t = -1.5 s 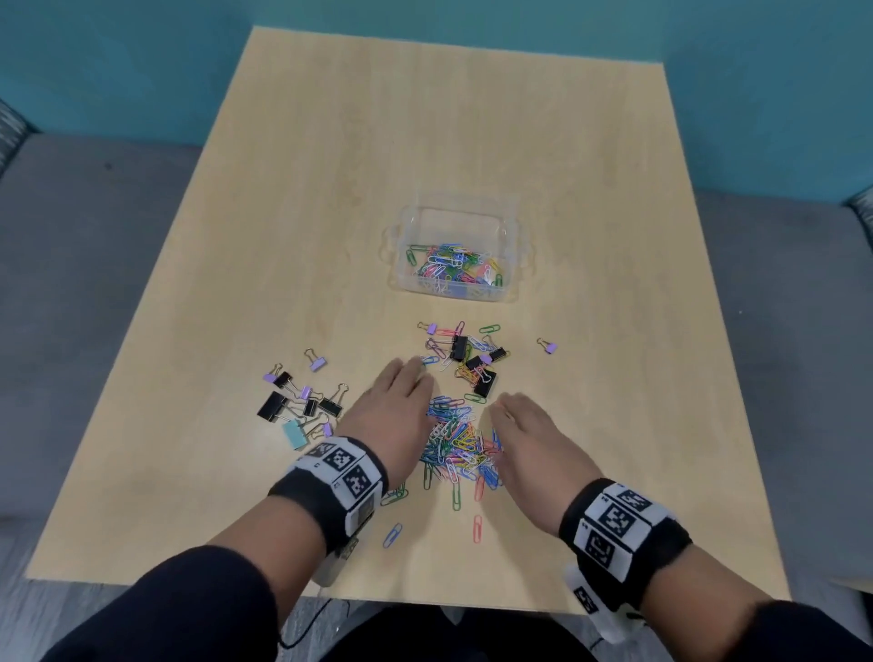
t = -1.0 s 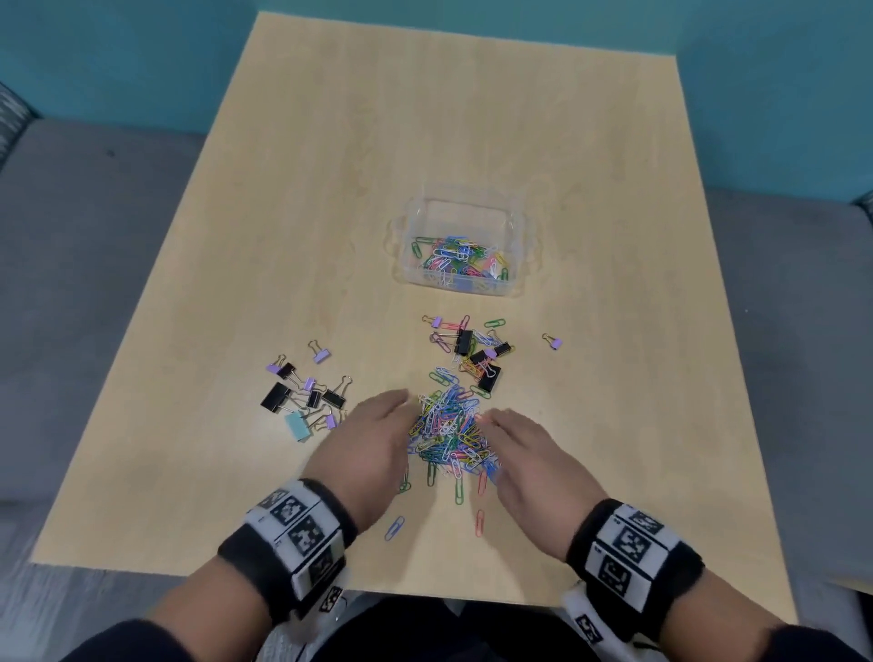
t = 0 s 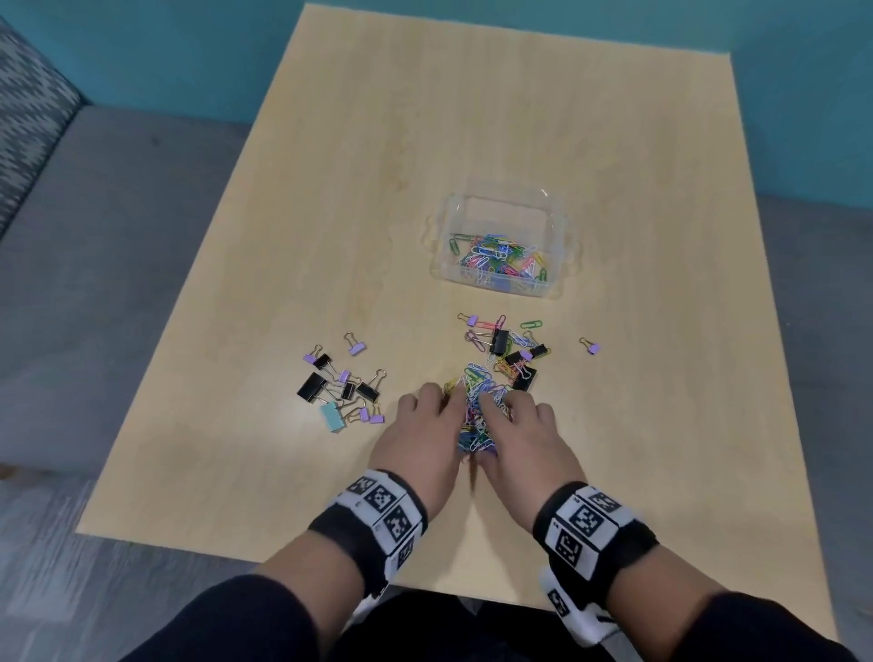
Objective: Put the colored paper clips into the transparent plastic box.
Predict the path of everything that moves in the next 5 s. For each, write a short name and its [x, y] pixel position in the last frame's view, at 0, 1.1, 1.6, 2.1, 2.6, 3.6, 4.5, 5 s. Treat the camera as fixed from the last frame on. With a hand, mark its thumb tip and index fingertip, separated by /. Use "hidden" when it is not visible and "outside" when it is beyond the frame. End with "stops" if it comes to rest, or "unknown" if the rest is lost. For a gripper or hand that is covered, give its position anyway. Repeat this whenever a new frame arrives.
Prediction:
left hand: [457, 447]/[461, 382] [442, 436]/[449, 437] [474, 301]/[471, 295] [477, 223]/[478, 216] [432, 494]/[429, 403] [461, 431]/[451, 437] [498, 225]/[502, 226] [438, 495]/[429, 417]
right hand: [480, 453]/[481, 394] [510, 428]/[508, 427] [532, 312]/[540, 300] [547, 225]/[544, 225] [514, 510]/[518, 421] [509, 432]/[509, 440] [541, 230]/[538, 233] [535, 515]/[537, 433]

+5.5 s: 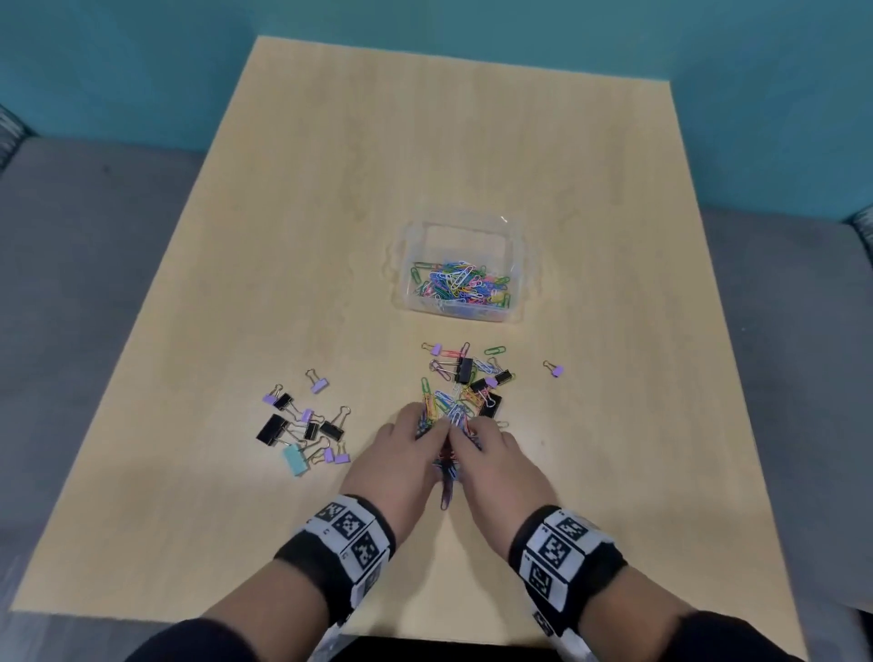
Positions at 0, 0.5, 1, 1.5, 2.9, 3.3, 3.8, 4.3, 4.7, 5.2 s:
pile of colored paper clips: [447, 434] [450, 458] [455, 457] stops
small black binder clip: [503, 377] [503, 377] [503, 377] [503, 377] [503, 381] [498, 382] [498, 382] [498, 382] [500, 382] [518, 394]
small purple binder clip: [435, 349] [435, 349] [435, 349] [435, 349] [422, 345] [423, 345] [422, 343] [414, 343] [408, 344] [400, 344]
left hand: [438, 468]/[447, 421] [404, 485]/[418, 471] [435, 427]/[441, 424] [454, 266]/[455, 254] [396, 391]/[430, 345] [404, 395]/[436, 355] [409, 376]/[439, 346] [430, 369]/[465, 339] [400, 372]/[430, 338] [376, 433]/[403, 395]
right hand: [472, 484]/[451, 432] [500, 499]/[481, 474] [489, 430]/[486, 432] [483, 262]/[486, 252] [538, 426]/[523, 386] [542, 460]/[525, 431] [511, 399]/[491, 380] [532, 392]/[512, 351] [545, 382]/[526, 366] [560, 437]/[543, 419]

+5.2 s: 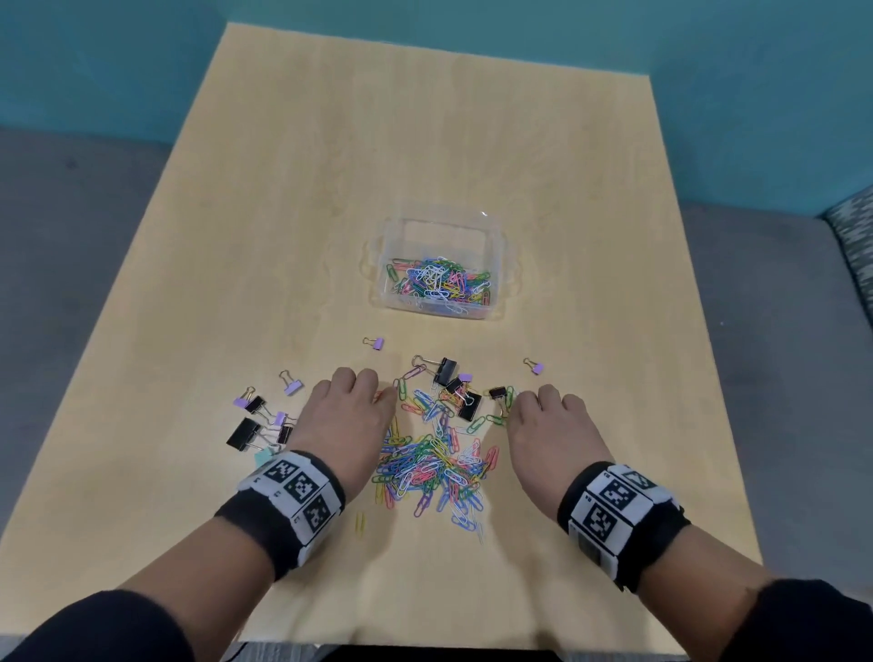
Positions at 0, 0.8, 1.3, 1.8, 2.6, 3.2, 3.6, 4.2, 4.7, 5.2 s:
small black binder clip: [498, 393] [492, 394] [492, 394] [523, 395] [514, 421] [490, 424] [498, 404] [515, 381] stops
large black binder clip: [469, 405] [469, 405] [469, 405] [469, 405] [469, 405] [469, 405] [469, 405] [469, 405] [447, 413] [450, 412]
small black binder clip: [454, 386] [454, 386] [454, 386] [454, 386] [454, 386] [454, 386] [454, 386] [442, 396] [419, 410] [417, 416]
left hand: [352, 436]/[380, 397] [378, 425]/[418, 368] [369, 437]/[397, 407] [367, 449]/[403, 407] [380, 432]/[407, 399] [395, 426]/[414, 409] [391, 431]/[411, 405] [408, 446]/[429, 417] [392, 434]/[405, 420] [409, 416]/[407, 414]
right hand: [540, 437]/[523, 418] [545, 467]/[527, 425] [533, 481]/[507, 432] [576, 456]/[534, 412] [555, 426]/[536, 423] [513, 422]/[507, 420] [516, 413]/[516, 411] [514, 458]/[486, 439] [461, 428]/[459, 402] [458, 424]/[454, 403]

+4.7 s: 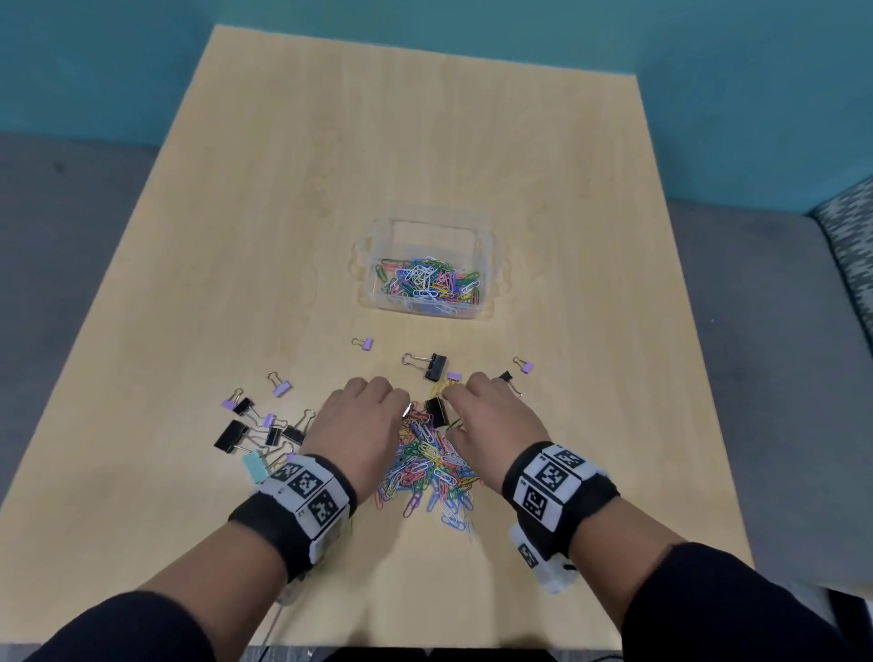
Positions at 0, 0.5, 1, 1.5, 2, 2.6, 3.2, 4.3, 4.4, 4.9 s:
pile of colored paper clips: [430, 467] [430, 467] [430, 467] [434, 462] [434, 479] [401, 459] [412, 472] [418, 472] stops
large black binder clip: [436, 412] [438, 411] [497, 413] [507, 418] [517, 423] stops
small black binder clip: [408, 410] [406, 415] [350, 386] [336, 376] stops
left hand: [381, 434]/[394, 420] [398, 416]/[396, 413] [344, 390]/[348, 385] [389, 452]/[420, 409] [414, 446]/[442, 409] [369, 487]/[389, 473] [344, 519]/[353, 491] [400, 502]/[403, 433] [394, 484]/[405, 434] [357, 472]/[381, 465]
right hand: [450, 427]/[448, 402] [447, 423]/[442, 402] [499, 428]/[506, 413] [482, 450]/[462, 423] [474, 478]/[462, 449] [442, 481]/[417, 430] [472, 525]/[464, 462] [421, 514]/[428, 440] [429, 497]/[425, 437] [476, 497]/[451, 473]

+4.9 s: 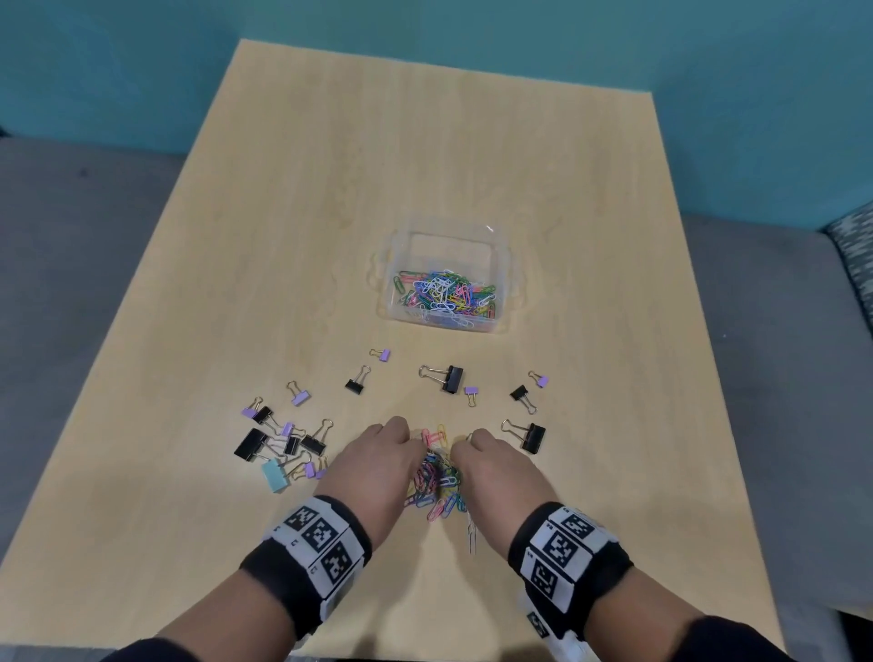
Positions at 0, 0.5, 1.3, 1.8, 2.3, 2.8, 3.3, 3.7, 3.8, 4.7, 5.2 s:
pile of colored paper clips: [436, 480] [435, 468] [436, 473] [436, 453] [436, 464] [432, 462] [432, 466] [432, 464] stops
left hand: [374, 483]/[399, 476] [408, 447]/[410, 443] [405, 437]/[410, 385] [414, 468]/[426, 440] [397, 455]/[406, 452] [414, 425]/[409, 419] [431, 269]/[425, 254] [405, 502]/[408, 416] [420, 491]/[420, 413] [413, 453]/[408, 462] [427, 292]/[423, 294]
right hand: [492, 511]/[467, 487] [481, 469]/[469, 461] [484, 439]/[476, 407] [456, 473]/[444, 437] [468, 457]/[469, 461] [469, 436]/[475, 439] [475, 272]/[482, 262] [462, 520]/[461, 429] [446, 498]/[452, 417] [464, 461]/[467, 470] [486, 299]/[497, 311]

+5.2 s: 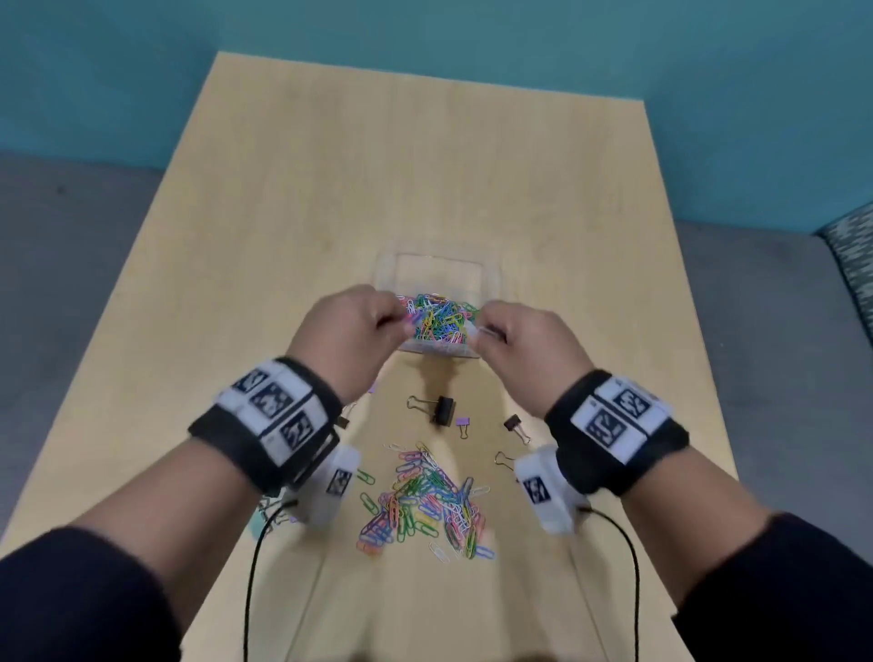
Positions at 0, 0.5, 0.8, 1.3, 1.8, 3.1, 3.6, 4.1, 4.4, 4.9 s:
pile of colored paper clips: [424, 505] [424, 505] [423, 507] [425, 495] [429, 503] [436, 502] [431, 523] [429, 506] [432, 509] [436, 512]
left hand: [411, 326]/[407, 329] [395, 440]/[407, 420] [388, 514]/[412, 484] [412, 504]/[412, 470] [402, 487]/[392, 492] [388, 487]/[412, 450] [404, 550]/[408, 480] [393, 515]/[398, 514] [408, 493]/[410, 494] [401, 338]/[407, 336]
right hand: [474, 333]/[485, 345] [479, 464]/[465, 454] [471, 549]/[444, 497] [442, 506]/[439, 480] [458, 491]/[459, 489] [490, 503]/[462, 469] [455, 557]/[458, 484] [465, 515]/[455, 507] [453, 501]/[456, 498] [474, 340]/[474, 340]

